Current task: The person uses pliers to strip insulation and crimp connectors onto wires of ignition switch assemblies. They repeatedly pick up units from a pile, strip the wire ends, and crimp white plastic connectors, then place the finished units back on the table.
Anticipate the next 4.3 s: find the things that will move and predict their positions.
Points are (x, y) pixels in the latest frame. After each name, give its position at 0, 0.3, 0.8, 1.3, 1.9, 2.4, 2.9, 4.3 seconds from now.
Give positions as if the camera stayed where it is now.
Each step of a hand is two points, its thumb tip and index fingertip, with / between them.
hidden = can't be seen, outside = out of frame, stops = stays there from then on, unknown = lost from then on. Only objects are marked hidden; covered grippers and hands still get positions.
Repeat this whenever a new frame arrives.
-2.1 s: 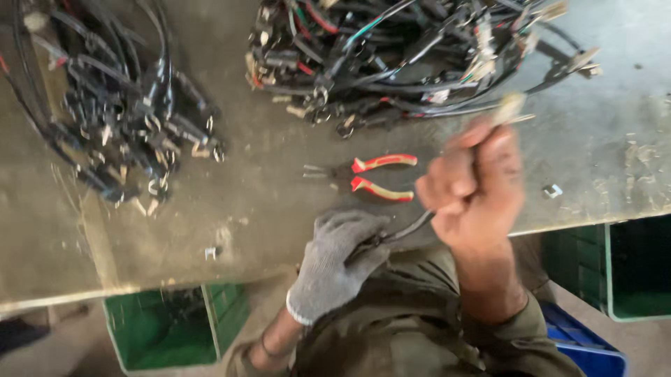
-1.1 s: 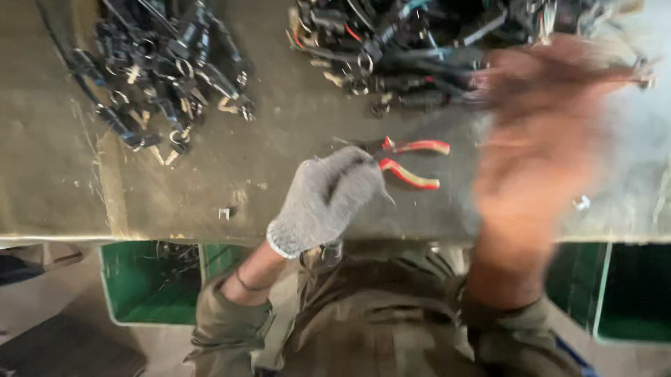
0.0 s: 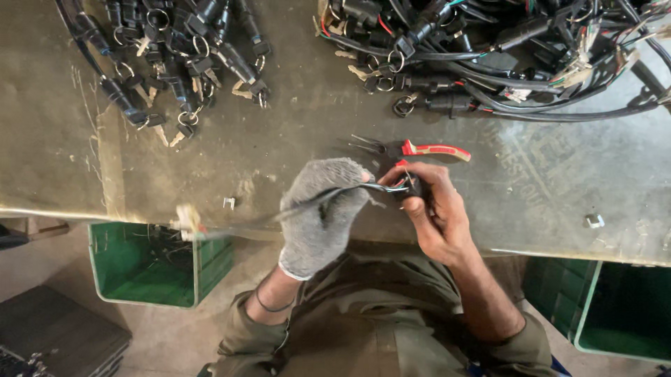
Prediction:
red and yellow needle-nose pliers: (407, 153) (407, 153) (407, 153) (407, 153) (407, 153) (407, 153) (407, 153) (341, 170)
black ignition switch with cable: (405, 186) (403, 173) (397, 187) (369, 183) (340, 196) (325, 197) (323, 209) (290, 174)
left hand: (364, 190)/(359, 176) (379, 193)/(367, 173) (381, 203)/(374, 186) (348, 197)/(346, 170) (336, 205)/(328, 184) (310, 210)/(318, 184) (309, 223)/(316, 207) (277, 174)/(294, 143)
right hand: (404, 195)/(402, 167) (406, 174)/(405, 148) (389, 190)/(400, 172) (372, 191)/(382, 168) (347, 206)/(341, 182) (326, 204)/(320, 181) (339, 217)/(334, 203) (332, 162)/(344, 156)

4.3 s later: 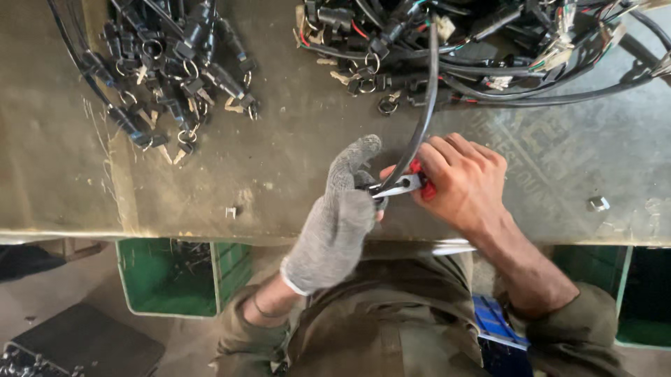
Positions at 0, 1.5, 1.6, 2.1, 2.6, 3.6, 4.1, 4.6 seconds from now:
red and yellow needle-nose pliers: (417, 181) (417, 199) (426, 215) (418, 164) (445, 148) stops
black ignition switch with cable: (372, 192) (388, 203) (391, 228) (322, 187) (78, 97) hidden hidden hidden
left hand: (360, 193)/(371, 152) (397, 226)/(388, 178) (400, 247)/(405, 188) (342, 190)/(316, 152) (113, 85)/(49, 44) (413, 213)/(403, 158) (384, 198)/(393, 170) (381, 197)/(356, 152)
right hand: (408, 173)/(427, 163) (405, 197)/(421, 187) (406, 209)/(406, 189) (395, 175)/(431, 149) (423, 47)/(429, 42) (462, 169)/(464, 166) (457, 160)/(452, 146) (555, 58)/(548, 25)

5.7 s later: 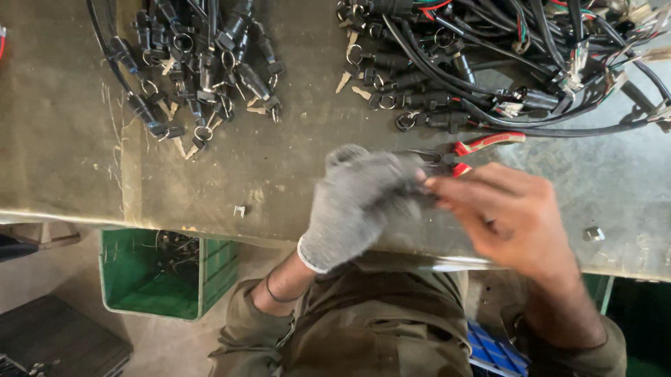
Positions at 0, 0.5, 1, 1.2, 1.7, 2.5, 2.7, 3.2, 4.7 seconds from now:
red and yellow needle-nose pliers: (460, 158) (460, 158) (460, 158) (460, 158) (460, 158) (477, 214) (464, 198) (471, 215) (466, 183)
black ignition switch with cable: (414, 186) (420, 240) (403, 187) (414, 200) (418, 196) (387, 209) (385, 216) (389, 202) (402, 214)
left hand: (420, 210)/(421, 165) (416, 256)/(395, 239) (385, 192)/(387, 168) (388, 216)/(386, 194) (409, 215)/(385, 163) (411, 230)/(403, 192) (410, 235)/(403, 192) (390, 217)/(404, 205) (403, 219)/(371, 177)
right hand: (449, 202)/(436, 180) (547, 244)/(587, 200) (395, 210)/(399, 179) (415, 212)/(424, 180) (416, 208)/(425, 180) (446, 237)/(442, 207) (472, 205)/(467, 173) (447, 185)/(504, 218) (414, 227)/(409, 195)

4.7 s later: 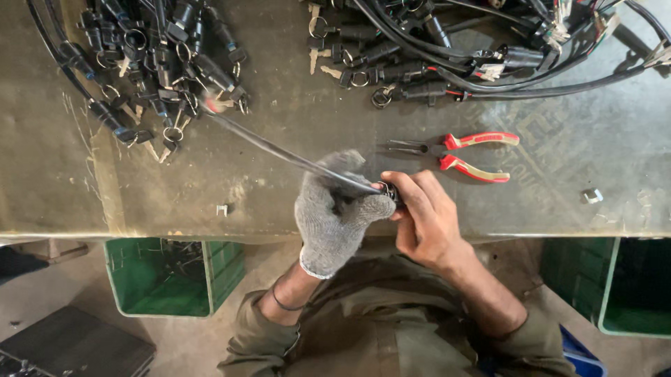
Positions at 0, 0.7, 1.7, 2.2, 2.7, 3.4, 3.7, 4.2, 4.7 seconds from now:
red and yellow needle-nose pliers: (449, 152) (449, 152) (451, 151) (428, 194) (422, 187) (420, 199) (428, 205) (434, 204) (438, 202)
black ignition switch with cable: (387, 193) (400, 193) (371, 176) (388, 217) (385, 208) (390, 213) (393, 215) stops
left hand: (388, 197)/(350, 157) (389, 216)/(404, 189) (372, 186)/(381, 170) (386, 214)/(395, 190) (403, 236)/(387, 160) (399, 221)/(383, 171) (407, 222)/(391, 172) (417, 227)/(394, 177) (417, 223)/(390, 170)
right hand: (401, 204)/(391, 171) (400, 203)/(394, 209) (427, 179)/(463, 130) (417, 198)/(416, 175) (410, 202)/(425, 175) (414, 208)/(416, 180) (416, 202)/(427, 188) (425, 215)/(434, 192) (429, 201)/(435, 185)

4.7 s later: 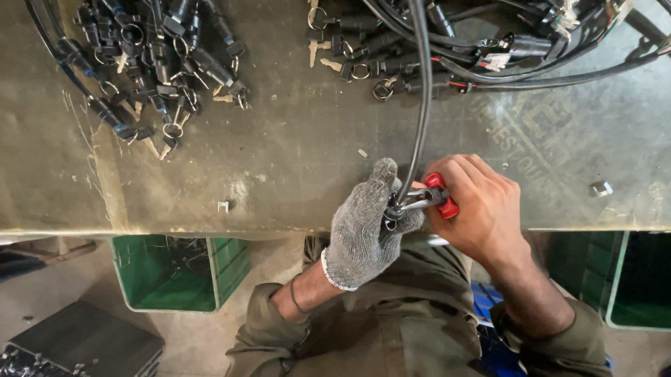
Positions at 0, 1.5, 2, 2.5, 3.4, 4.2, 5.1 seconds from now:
red and yellow needle-nose pliers: (438, 195) (446, 203) (449, 212) (457, 147) stops
black ignition switch with cable: (393, 212) (411, 230) (413, 231) (216, 159) hidden hidden hidden
black ignition switch with cable: hidden hidden hidden hidden (397, 156) (396, 191) (396, 190)
left hand: (417, 216)/(389, 163) (431, 245)/(416, 183) (421, 251)/(428, 188) (258, 153)/(251, 129) (403, 174)/(394, 128) (409, 211)/(405, 176) (397, 206)/(399, 175)
right hand: (429, 194)/(436, 178) (407, 193)/(439, 189) (405, 195)/(430, 184) (445, 155)/(469, 110) (450, 188)/(449, 167) (428, 204)/(430, 182) (414, 194)/(419, 178)

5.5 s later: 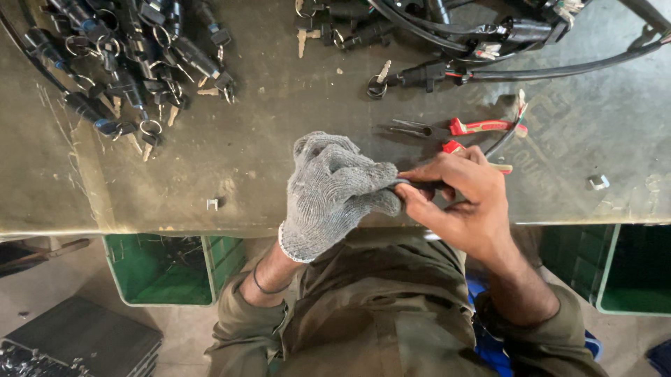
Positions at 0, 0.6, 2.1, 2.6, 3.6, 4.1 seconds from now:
black ignition switch with cable: (390, 185) (382, 185) (395, 193) (399, 190) (375, 186) (372, 191)
left hand: (389, 207)/(391, 172) (380, 198)/(386, 166) (390, 212)/(394, 179) (374, 208)/(393, 183) (385, 201)/(375, 167) (376, 210)/(379, 175)
right hand: (405, 198)/(409, 180) (394, 194)/(406, 187) (409, 199)/(414, 189) (404, 198)/(413, 176) (415, 188)/(414, 183) (410, 199)/(407, 187)

